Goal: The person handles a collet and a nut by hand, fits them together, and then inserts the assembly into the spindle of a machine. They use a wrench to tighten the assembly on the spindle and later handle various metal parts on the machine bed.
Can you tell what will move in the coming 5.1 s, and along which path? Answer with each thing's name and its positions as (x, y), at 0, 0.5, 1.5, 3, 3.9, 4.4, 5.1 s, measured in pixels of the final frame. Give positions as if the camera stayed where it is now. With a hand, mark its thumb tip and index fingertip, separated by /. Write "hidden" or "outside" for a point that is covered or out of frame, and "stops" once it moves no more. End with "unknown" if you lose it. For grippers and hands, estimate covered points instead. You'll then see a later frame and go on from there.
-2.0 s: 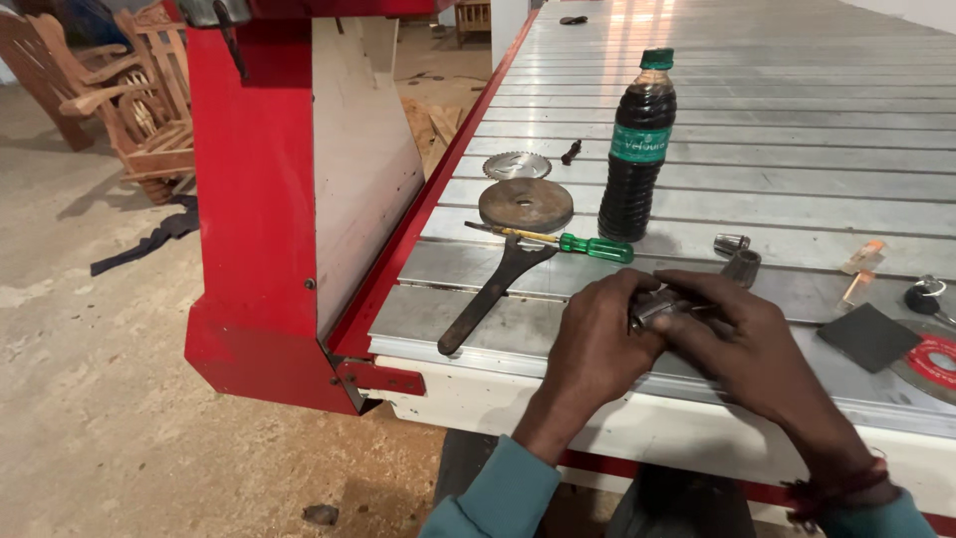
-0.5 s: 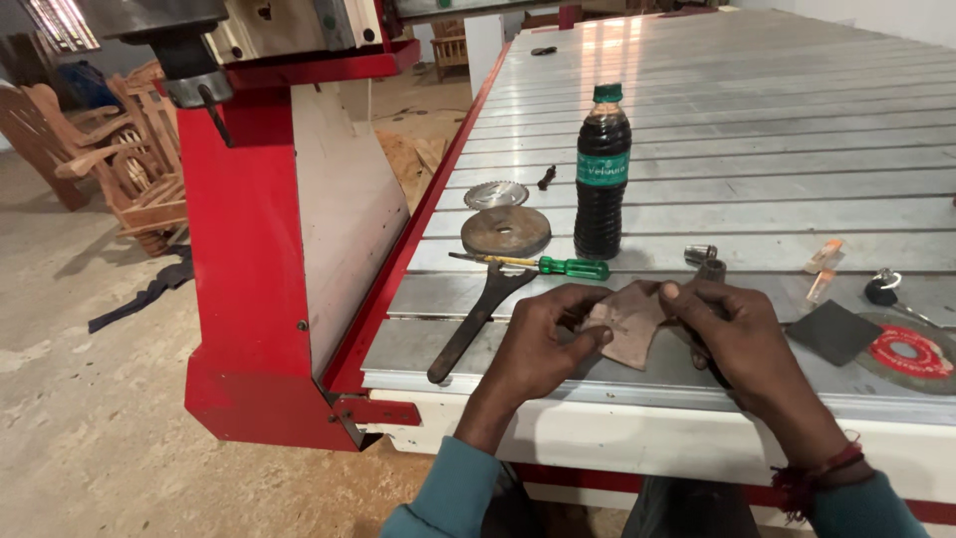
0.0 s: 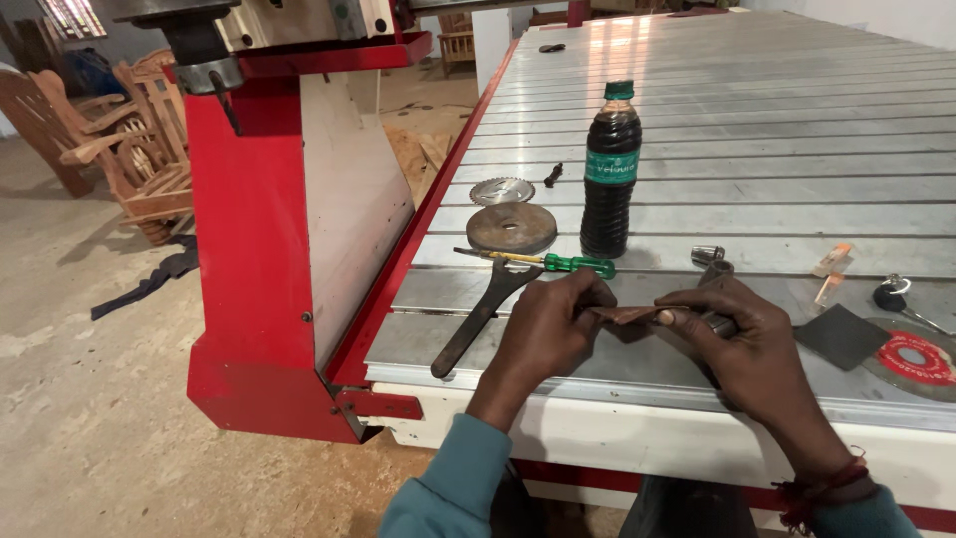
small brown sandpaper piece: (627, 318) (629, 346) (598, 351) (591, 362) (611, 347) (602, 356) (606, 341)
steel collet: (717, 323) (692, 349) (631, 342) (608, 340) (627, 324) (606, 328) (605, 314)
left hand: (594, 314)/(603, 304) (615, 359)/(589, 352) (612, 382)/(585, 307) (605, 393)/(594, 310) (620, 383)/(606, 305) (624, 395)/(615, 316) (624, 383)/(611, 293)
right hand: (664, 320)/(662, 301) (679, 361)/(647, 347) (639, 343)/(634, 322) (609, 357)/(602, 323) (622, 343)/(623, 307) (599, 351)/(594, 315) (599, 340)/(601, 305)

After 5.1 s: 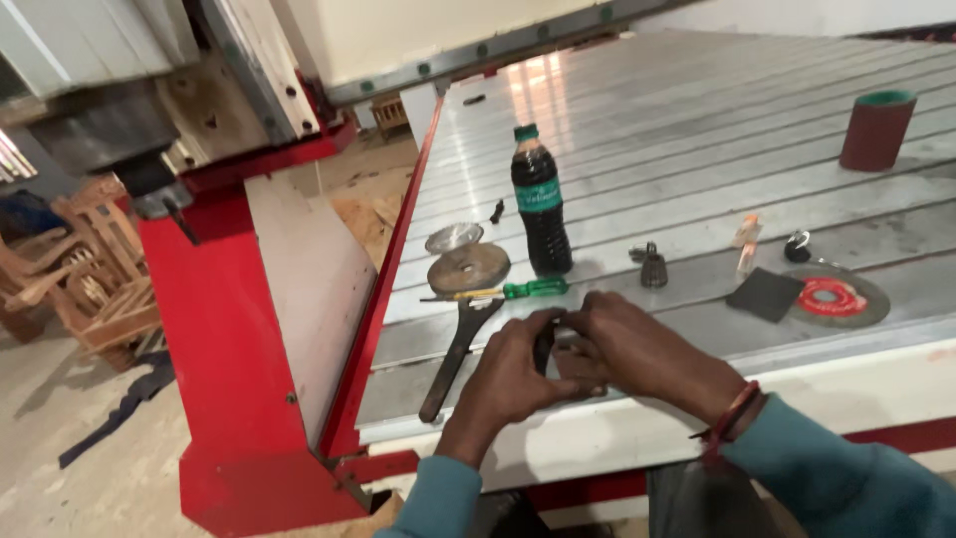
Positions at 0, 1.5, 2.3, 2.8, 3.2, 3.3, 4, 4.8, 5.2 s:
steel collet: (568, 336) (574, 349) (564, 342) (593, 364) (586, 357) (583, 357) (594, 366) (593, 347) (590, 349)
left hand: (600, 396)/(569, 315) (593, 399)/(566, 339) (591, 407)/(563, 339) (596, 407)/(559, 329) stops
right hand: (568, 362)/(563, 329) (574, 373)/(571, 345) (566, 355)/(561, 337) (594, 374)/(582, 347) (583, 368)/(580, 350) (582, 363)/(576, 343) (589, 373)/(577, 358) (598, 360)/(602, 353) (585, 385)/(606, 366)

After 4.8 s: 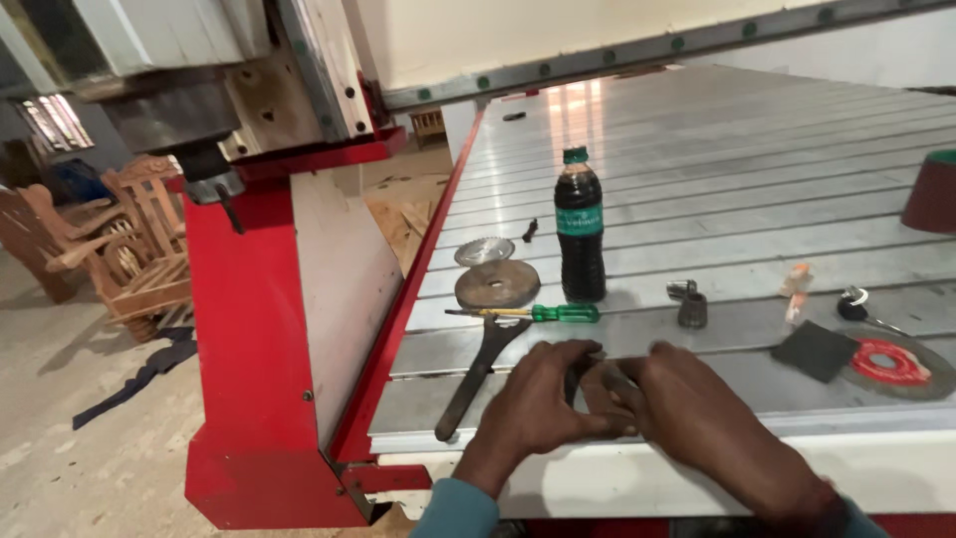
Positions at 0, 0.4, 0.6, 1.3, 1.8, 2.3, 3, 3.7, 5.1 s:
steel collet: (617, 380) (614, 382) (611, 386) (605, 366) (624, 380) (625, 381) (622, 395) (604, 361) (621, 383)
right hand: (622, 394)/(626, 387) (605, 418)/(629, 401) (611, 400)/(614, 393) (601, 378)/(620, 380) (615, 389)/(621, 390) (626, 398)/(624, 388) (613, 405)/(620, 399) (609, 379)/(626, 376) (626, 397)/(617, 377)

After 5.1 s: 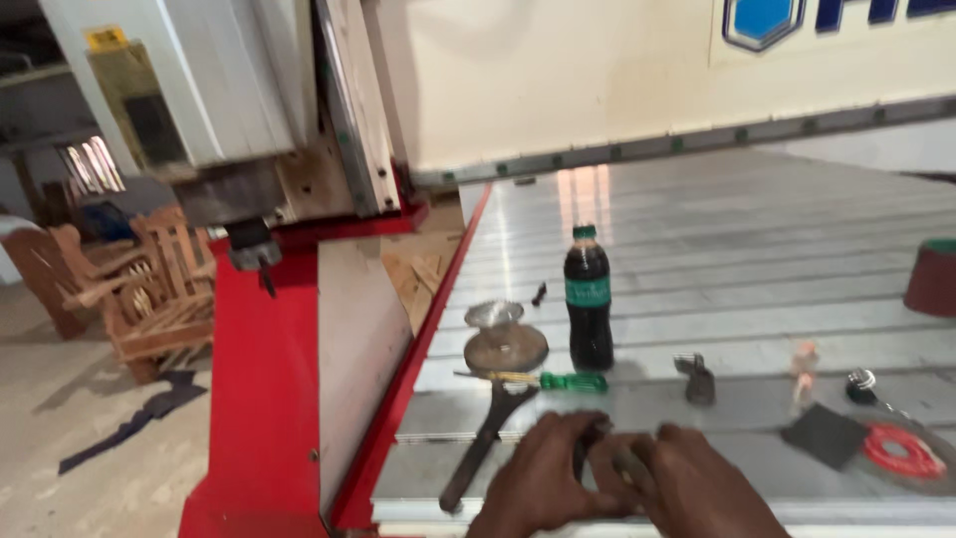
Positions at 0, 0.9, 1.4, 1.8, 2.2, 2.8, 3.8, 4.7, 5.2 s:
small brown sandpaper piece: (608, 465) (610, 480) (607, 488) (604, 482) (603, 478) (602, 467) (613, 483) (604, 483) (605, 488)
steel collet: (630, 463) (612, 451) (607, 452) (603, 447) (603, 443) (632, 465) (602, 442) (605, 447) (605, 459)
left hand: (632, 510)/(597, 419) (639, 527)/(598, 425) (634, 536)/(595, 428) (627, 527)/(591, 424) (623, 526)/(590, 423) (621, 513)/(588, 414) (620, 533)/(580, 421) (624, 526)/(588, 422) (625, 537)/(587, 428)
right hand: (636, 479)/(627, 456) (613, 460)/(620, 460) (603, 453)/(618, 465) (597, 452)/(619, 462) (598, 448)/(622, 462) (618, 462)/(635, 464) (593, 448)/(605, 440) (602, 462)/(599, 434) (604, 477)/(611, 449)

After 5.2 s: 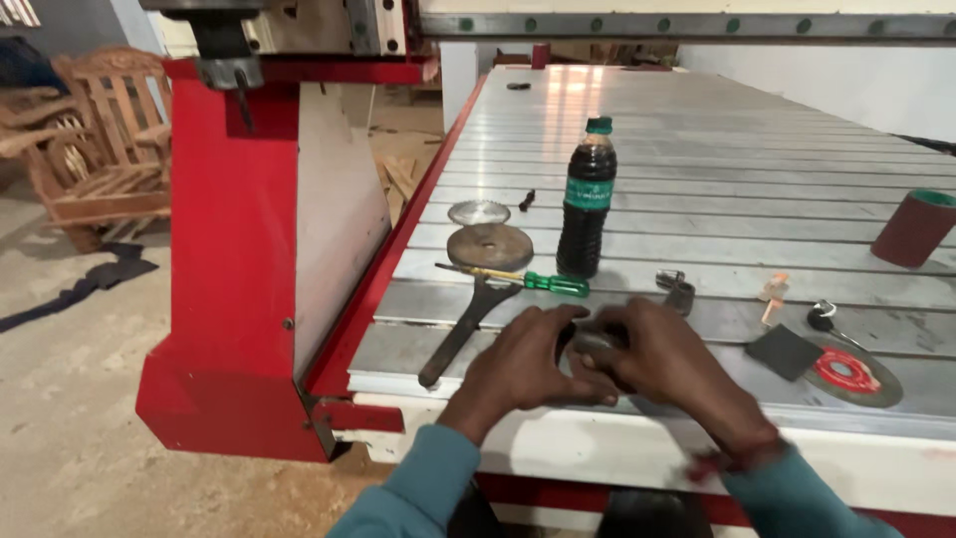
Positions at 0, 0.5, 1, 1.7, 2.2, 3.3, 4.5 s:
small brown sandpaper piece: (592, 366) (596, 352) (591, 345) (594, 343) (600, 345) (601, 360) (604, 346)
steel collet: (595, 342) (625, 358) (613, 340) (622, 349) (626, 348) (612, 339) (607, 317)
left hand: (607, 407)/(580, 314) (617, 401)/(589, 311) (615, 386)/(593, 298) (617, 393)/(585, 303) (626, 392)/(592, 297) (625, 398)/(592, 301) (632, 388)/(593, 291)
right hand: (592, 358)/(600, 334) (609, 369)/(615, 336) (606, 350)/(614, 340) (614, 357)/(610, 329) (619, 351)/(617, 344) (601, 347)/(612, 340) (601, 323)/(609, 329)

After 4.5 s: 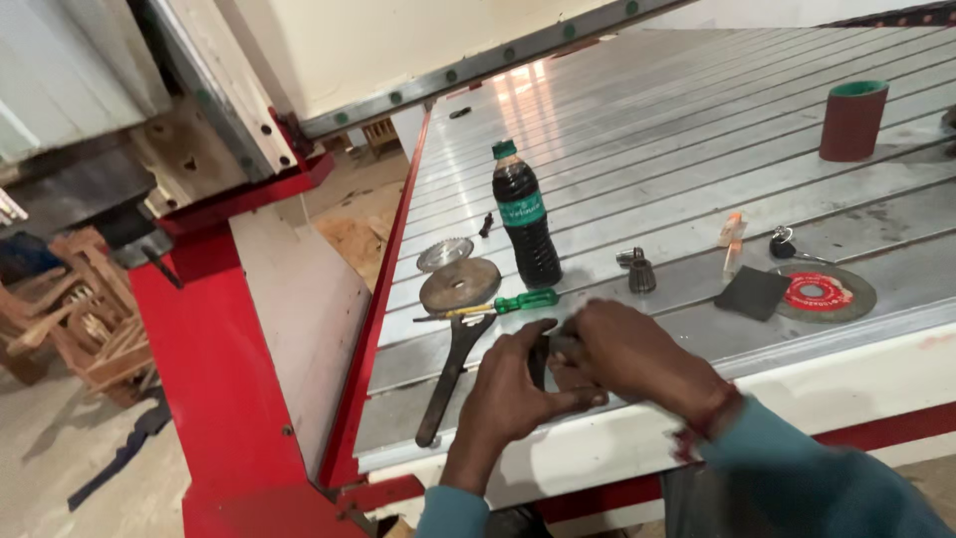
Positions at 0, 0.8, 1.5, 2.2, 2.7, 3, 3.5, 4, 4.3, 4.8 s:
steel collet: (563, 344) (563, 346) (570, 342) (591, 364) (562, 340) (584, 362) (567, 341) (557, 339) (558, 345) (555, 349)
right hand: (559, 353)/(571, 353) (561, 359)/(561, 347) (571, 356)/(571, 335) (586, 372)/(591, 369) (557, 349)/(562, 336) (576, 372)/(576, 358) (559, 353)/(579, 350) (552, 353)/(573, 356) (558, 362)/(569, 348) (552, 358)/(571, 362)

